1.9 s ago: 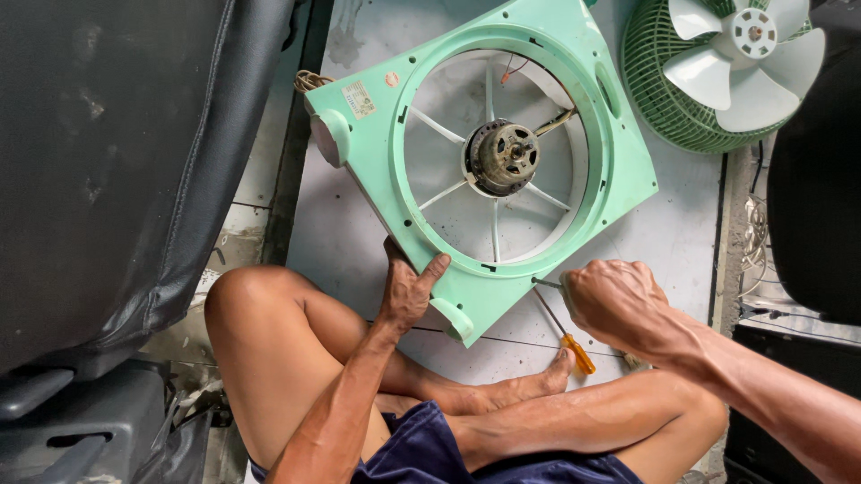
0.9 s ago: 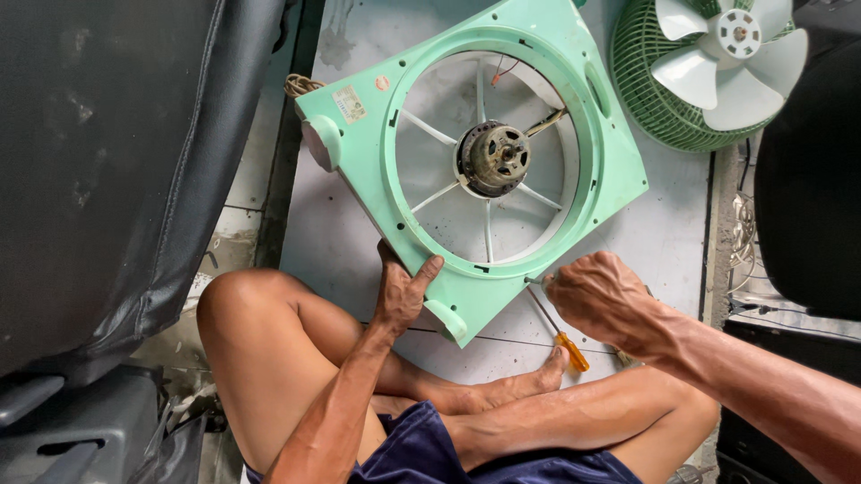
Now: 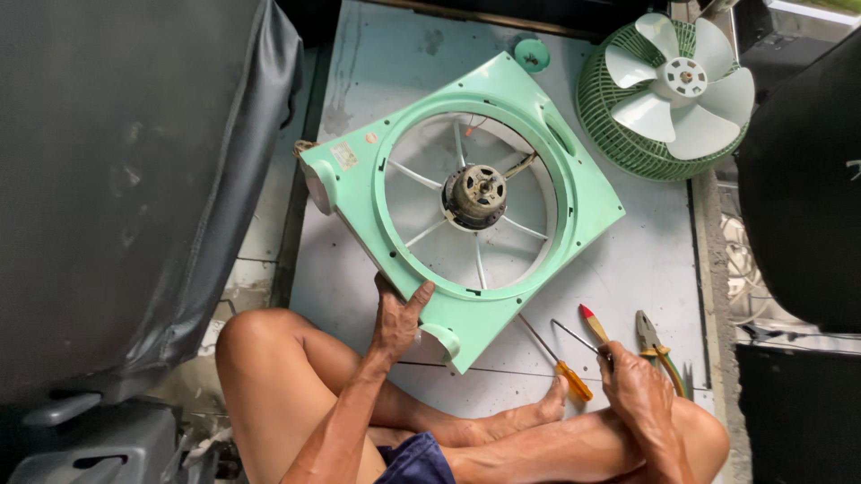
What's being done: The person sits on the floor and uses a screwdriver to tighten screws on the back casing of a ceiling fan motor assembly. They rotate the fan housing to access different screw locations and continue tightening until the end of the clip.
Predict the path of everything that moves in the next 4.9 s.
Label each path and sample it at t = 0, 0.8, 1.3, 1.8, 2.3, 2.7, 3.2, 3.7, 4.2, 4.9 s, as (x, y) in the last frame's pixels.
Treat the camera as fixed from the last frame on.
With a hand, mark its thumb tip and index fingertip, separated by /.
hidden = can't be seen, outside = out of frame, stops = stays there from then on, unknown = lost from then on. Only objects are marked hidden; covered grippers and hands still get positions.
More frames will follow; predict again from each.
mint green fan housing with motor: (472, 200) (476, 200) (482, 203) (482, 203) (487, 204) (499, 210) (507, 214) (501, 216) (498, 214) (487, 222)
left hand: (427, 284)/(399, 263) (435, 294)/(421, 275) (393, 325)/(381, 294) (422, 330)/(463, 256) (470, 335)/(486, 288) (496, 342)/(507, 292) (501, 344)/(512, 293) (549, 335)/(531, 280) (587, 330)/(554, 275) (551, 342)/(524, 289)
right hand: (598, 354)/(601, 352) (591, 354)/(587, 352) (592, 356)/(591, 354) (586, 356)/(583, 334) (516, 369)/(554, 323) (528, 368)/(575, 322) (543, 375)/(590, 328) (531, 377)/(577, 330) (510, 376)/(559, 331) (543, 341)/(530, 309)

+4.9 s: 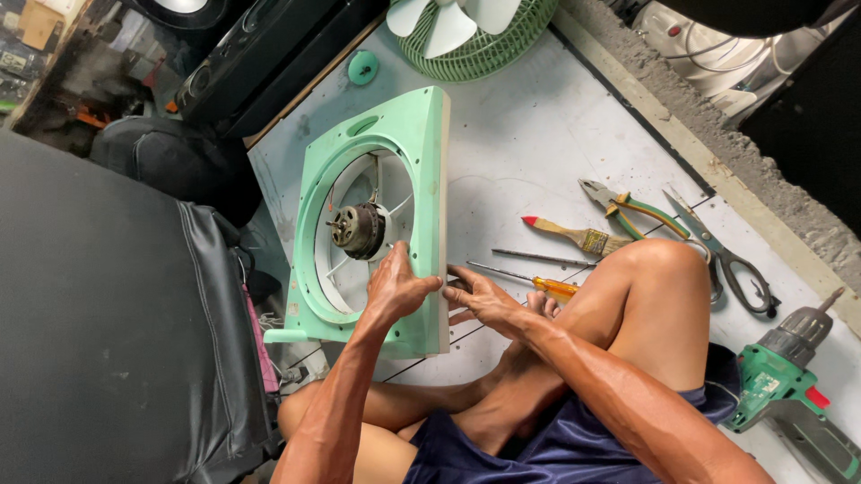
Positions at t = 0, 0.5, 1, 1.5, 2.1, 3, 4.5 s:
mint green fan housing with motor: (365, 230) (368, 238) (365, 241) (354, 243) (363, 244) (370, 245) (375, 246)
orange-handled screwdriver: (531, 280) (531, 280) (531, 280) (518, 285) (537, 264) (480, 259) (456, 266)
left hand: (442, 286)/(411, 259) (448, 301)/(424, 276) (452, 300)/(426, 274) (446, 300)/(438, 284) (461, 301)/(452, 282) (462, 294)/(446, 273) (467, 291)/(449, 266)
right hand: (439, 290)/(439, 266) (529, 271)/(522, 265) (541, 279)/(545, 276) (541, 284)/(546, 274) (550, 267)/(555, 257) (501, 268)/(496, 252) (476, 264)/(462, 255)

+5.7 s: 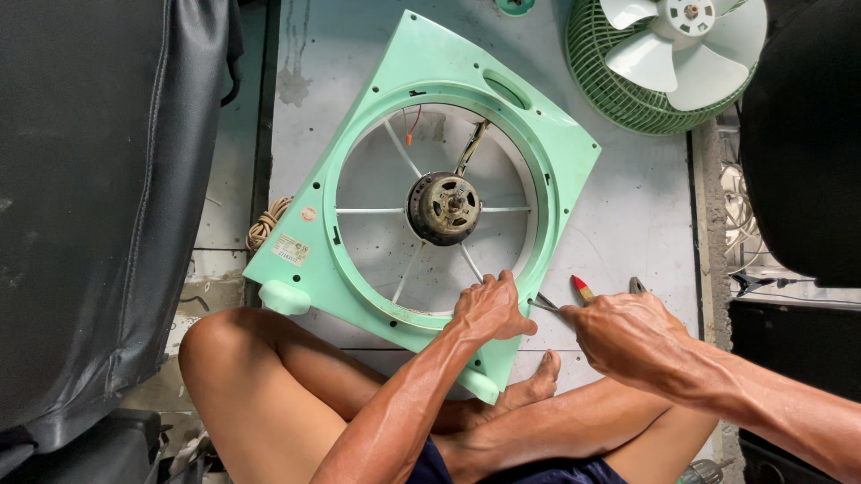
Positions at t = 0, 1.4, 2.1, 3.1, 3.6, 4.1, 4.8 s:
right hand: (590, 333)/(589, 336) (573, 310)/(563, 308) (578, 309)/(582, 326) (577, 330)/(563, 323) (595, 348)/(583, 325) (585, 331)/(576, 318) (587, 324)/(584, 327)

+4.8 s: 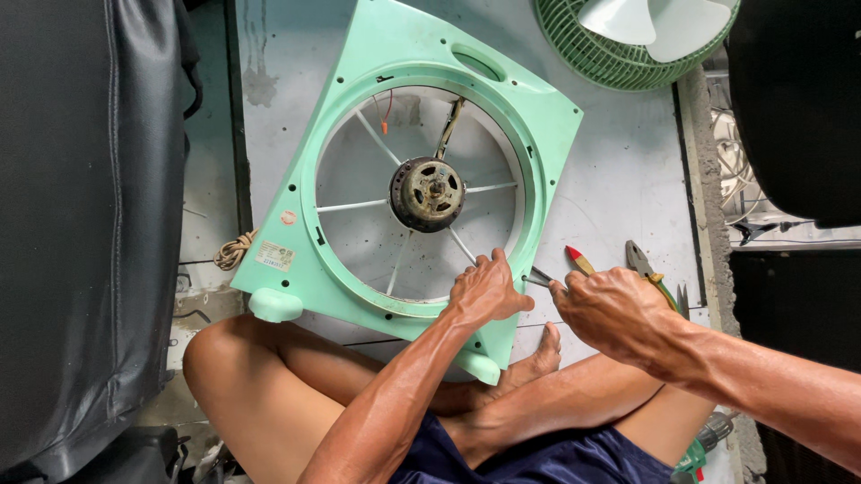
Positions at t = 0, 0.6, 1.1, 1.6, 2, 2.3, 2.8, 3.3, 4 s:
mint green fan housing with motor: (424, 195) (423, 196) (423, 196) (422, 195) (425, 198) (428, 195) (435, 198) (453, 206) (522, 237)
orange-handled screwdriver: (552, 286) (546, 289) (552, 284) (555, 282) (545, 285) (581, 295) (642, 313) (556, 306) (550, 311)
left hand: (535, 303)/(499, 269) (534, 302)/(498, 268) (534, 302)/(498, 268) (534, 302)/(497, 266) (537, 302)/(498, 268) (539, 291)/(500, 267) (540, 307)/(501, 261) (558, 318)/(509, 275) (580, 293)/(541, 238)
right hand: (579, 298)/(577, 300) (573, 303)/(578, 308) (583, 292)/(587, 303) (565, 289)/(577, 305) (576, 298)/(580, 304) (564, 296)/(564, 305) (649, 327)/(648, 321) (561, 309)/(562, 305) (557, 308)/(561, 304)

